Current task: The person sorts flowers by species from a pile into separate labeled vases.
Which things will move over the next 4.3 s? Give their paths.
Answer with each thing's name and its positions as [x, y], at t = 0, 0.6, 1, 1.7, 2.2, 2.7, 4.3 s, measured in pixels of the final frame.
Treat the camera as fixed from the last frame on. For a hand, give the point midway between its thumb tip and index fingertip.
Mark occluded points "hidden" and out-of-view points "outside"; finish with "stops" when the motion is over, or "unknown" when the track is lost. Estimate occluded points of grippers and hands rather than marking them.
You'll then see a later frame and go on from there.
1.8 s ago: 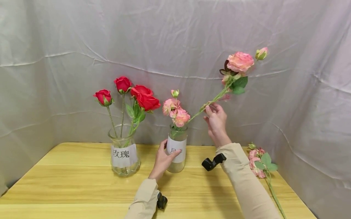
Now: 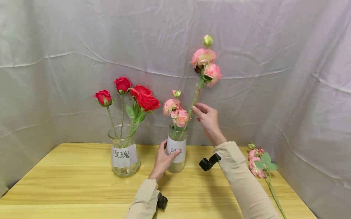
long pink flower stem with green bud: [204, 72] [194, 98] [198, 99] stops
right hand: [194, 106] [191, 119] [195, 128] [220, 137] [242, 153] [256, 162] [266, 184]

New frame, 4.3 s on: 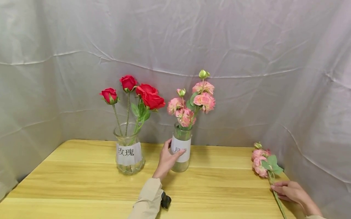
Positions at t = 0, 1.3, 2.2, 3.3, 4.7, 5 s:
pink flower stem with pink bud: [267, 167] [250, 143] [257, 126] [249, 101] [212, 100] [197, 101]
right hand: [271, 187] [245, 162] [236, 136] [220, 111] [194, 118] [188, 121]

